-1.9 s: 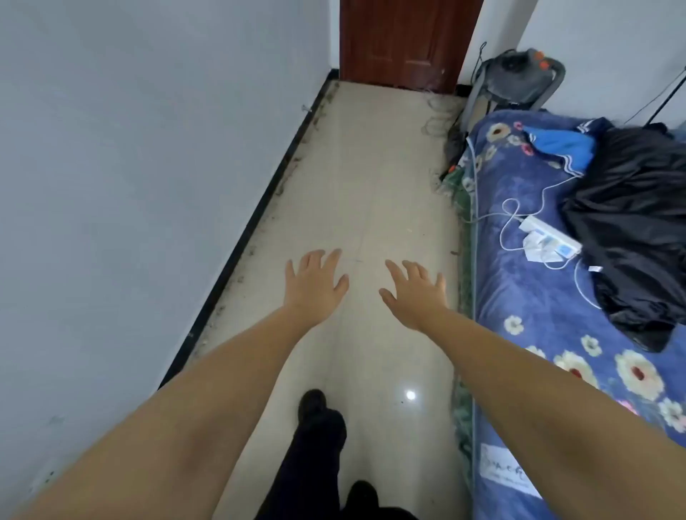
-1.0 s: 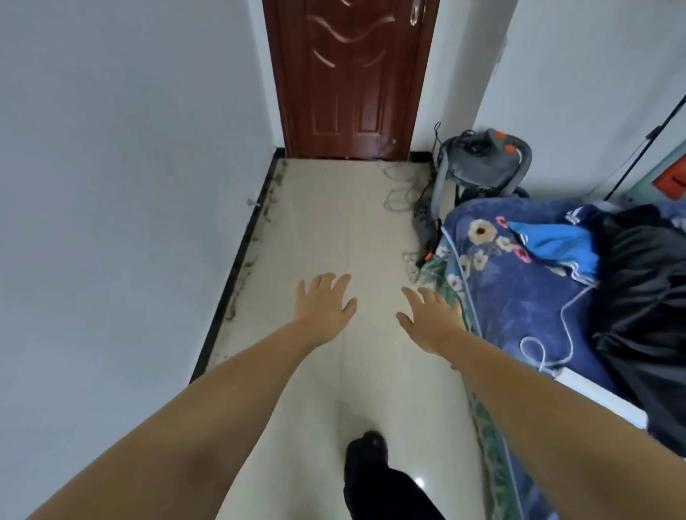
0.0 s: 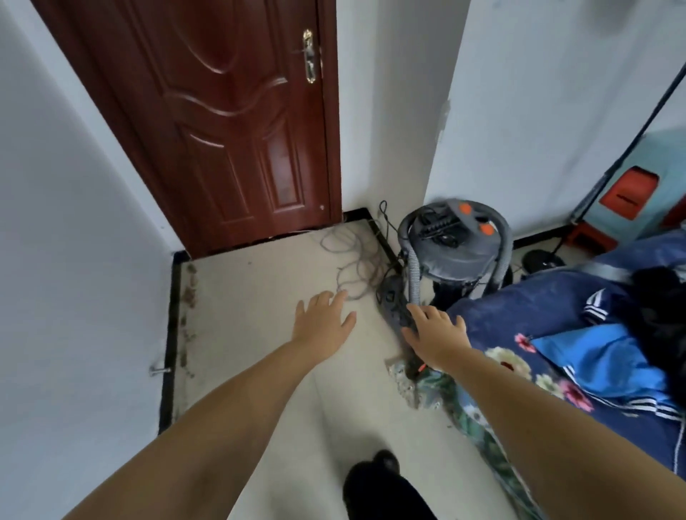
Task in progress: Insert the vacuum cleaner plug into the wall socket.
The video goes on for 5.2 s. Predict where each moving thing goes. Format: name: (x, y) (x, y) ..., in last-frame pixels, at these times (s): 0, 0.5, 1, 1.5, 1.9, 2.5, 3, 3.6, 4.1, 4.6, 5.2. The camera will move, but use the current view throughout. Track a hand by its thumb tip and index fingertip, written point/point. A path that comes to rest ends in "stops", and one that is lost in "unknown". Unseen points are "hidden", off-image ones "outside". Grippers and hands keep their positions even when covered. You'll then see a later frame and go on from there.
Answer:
grey canister vacuum cleaner: (452, 247) (452, 247) (452, 247) (453, 243) (442, 248) (398, 259) (365, 274) (333, 322) (335, 400) (367, 514) outside
black power cord with plug: (437, 227) (437, 227) (437, 227) (438, 232) (426, 238) (382, 253) (348, 278) (327, 336) (332, 429) outside outside
ribbed vacuum hose with black and orange nozzle: (412, 266) (412, 266) (412, 266) (412, 266) (410, 229) (354, 241) (317, 260) (270, 327) (259, 417) outside outside
left hand: (351, 310)/(344, 287) (391, 211)/(390, 201) (414, 194)/(417, 192) (440, 222)/(447, 216) (425, 231)/(432, 225) (377, 247)/(383, 238) (343, 271)/(345, 260) (317, 334)/(313, 319) (319, 430)/(313, 404) outside outside
right hand: (404, 325)/(408, 303) (433, 227)/(439, 218) (446, 219)/(447, 227) (452, 227)/(448, 240) (441, 231)/(435, 243) (392, 243)/(389, 255) (359, 262)/(360, 277) (331, 315)/(334, 328) (335, 402)/(340, 417) outside outside

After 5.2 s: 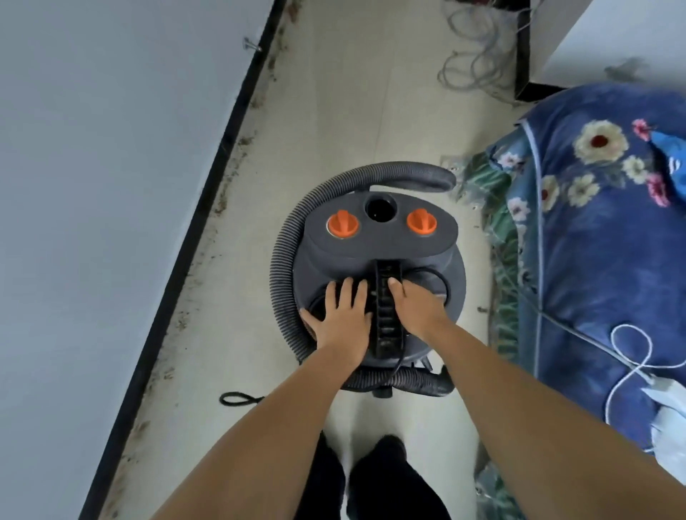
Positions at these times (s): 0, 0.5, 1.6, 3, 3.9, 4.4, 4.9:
grey canister vacuum cleaner: (381, 277) (392, 366) (370, 478) stops
black power cord with plug: (381, 306) (395, 430) outside outside hidden hidden hidden
ribbed vacuum hose with black and orange nozzle: (282, 268) (285, 371) outside stops
left hand: (365, 307)/(361, 276) (377, 433)/(377, 391) outside outside unknown
right hand: (391, 276)/(391, 299) (408, 400)/(409, 428) outside outside unknown

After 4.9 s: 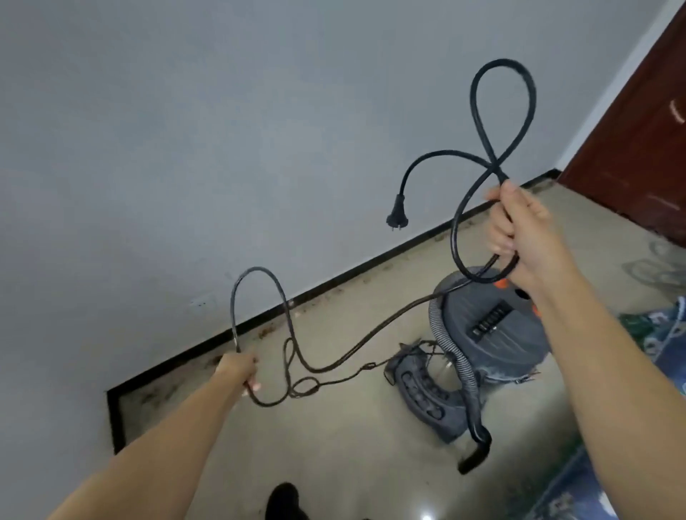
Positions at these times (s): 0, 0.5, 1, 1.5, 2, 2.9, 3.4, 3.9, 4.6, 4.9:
black power cord with plug: (439, 292) (378, 325) (400, 334) (307, 374) (207, 384) (248, 361) (226, 351) (227, 348) (327, 451) (327, 451)
left hand: (254, 356)/(257, 362) (403, 360)/(397, 329) (330, 355)/(332, 300) (297, 447)/(306, 463) (226, 350)/(233, 360) (225, 355)/(227, 359) (191, 320)/(184, 295) (190, 320)/(185, 294) (176, 329)/(183, 301) (193, 297)/(192, 295)
right hand: (503, 182)/(483, 196) (394, 238)/(375, 253) (362, 208)/(355, 226) (313, 185)/(299, 204) (187, 271)/(174, 280) (214, 320)/(211, 324) (207, 309)/(203, 314) (205, 305)/(202, 314) (210, 311)/(215, 313) (212, 290)/(215, 281)

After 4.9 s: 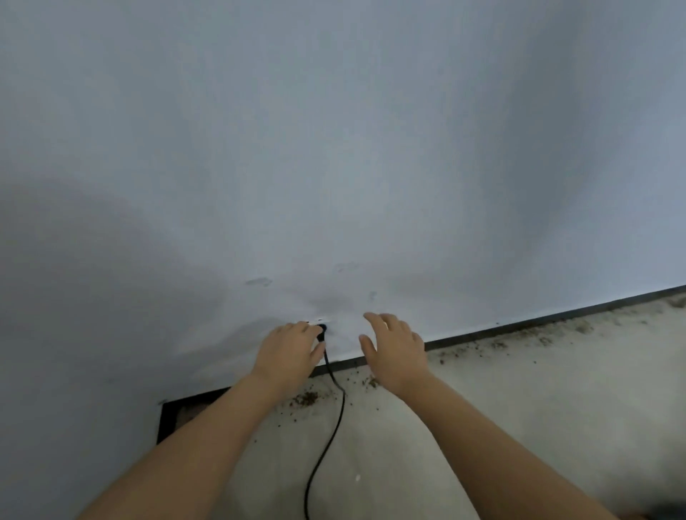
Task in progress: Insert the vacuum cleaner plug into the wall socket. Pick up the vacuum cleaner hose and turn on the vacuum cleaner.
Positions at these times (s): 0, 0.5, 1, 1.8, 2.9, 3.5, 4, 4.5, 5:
left hand: (324, 335)/(320, 325) (426, 265)/(415, 256) outside outside unknown
right hand: (362, 332)/(366, 310) (543, 277)/(531, 226) unknown

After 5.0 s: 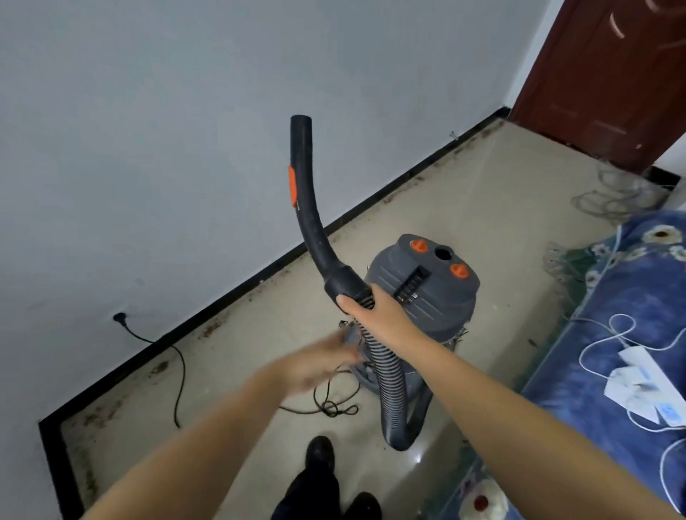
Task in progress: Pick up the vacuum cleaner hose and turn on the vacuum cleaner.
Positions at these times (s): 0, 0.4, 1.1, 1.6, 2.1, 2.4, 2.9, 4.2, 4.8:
ribbed vacuum hose with black and orange nozzle: (370, 322) (365, 291) (419, 294) (433, 300) (433, 308) (430, 307) (431, 307) (276, 353) outside
left hand: (372, 359)/(358, 326) (345, 190)/(364, 200) (408, 230)/(405, 241) (412, 253)/(411, 261) (417, 259)/(415, 266) (415, 258)/(413, 267) (415, 258)/(414, 266) (316, 345)/(310, 358) outside
right hand: (338, 298)/(348, 299) (344, 283)/(351, 294) (461, 280)/(460, 282) (456, 267)/(466, 274) (454, 269)/(456, 280) (452, 268)/(463, 275) (454, 271)/(457, 270) (151, 302)/(166, 304) outside

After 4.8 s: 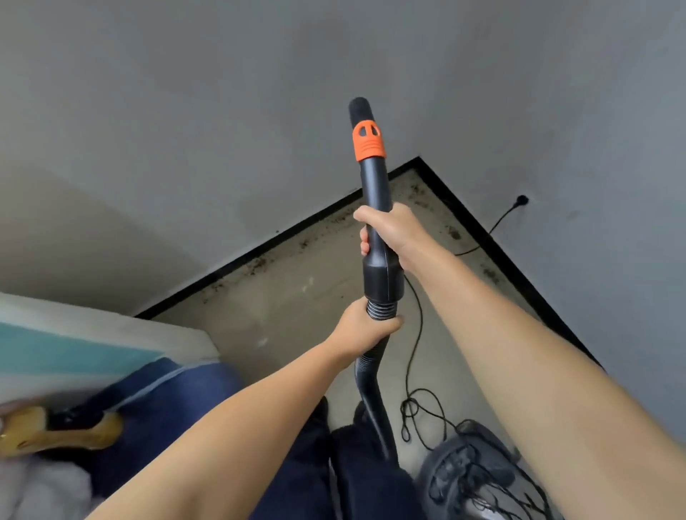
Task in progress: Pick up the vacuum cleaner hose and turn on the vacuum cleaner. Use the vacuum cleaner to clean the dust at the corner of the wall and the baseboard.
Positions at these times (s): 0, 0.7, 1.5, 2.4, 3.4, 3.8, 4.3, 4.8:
ribbed vacuum hose with black and orange nozzle: (382, 300) (336, 305) (318, 329) (305, 325) (284, 334) (275, 336) (276, 327) (269, 331)
left hand: (400, 323)/(388, 319) (350, 311)/(344, 310) (328, 327)/(326, 329) (314, 320)/(313, 322) (294, 330)/(293, 334) (285, 329)/(285, 330) (286, 324)/(285, 326) (278, 322)/(279, 323)
right hand: (358, 221)/(367, 221) (314, 269)/(317, 270) (292, 308)/(295, 308) (276, 304)/(279, 304) (254, 318)/(258, 317) (241, 328)/(244, 325) (249, 309)/(252, 307) (235, 320)/(238, 318)

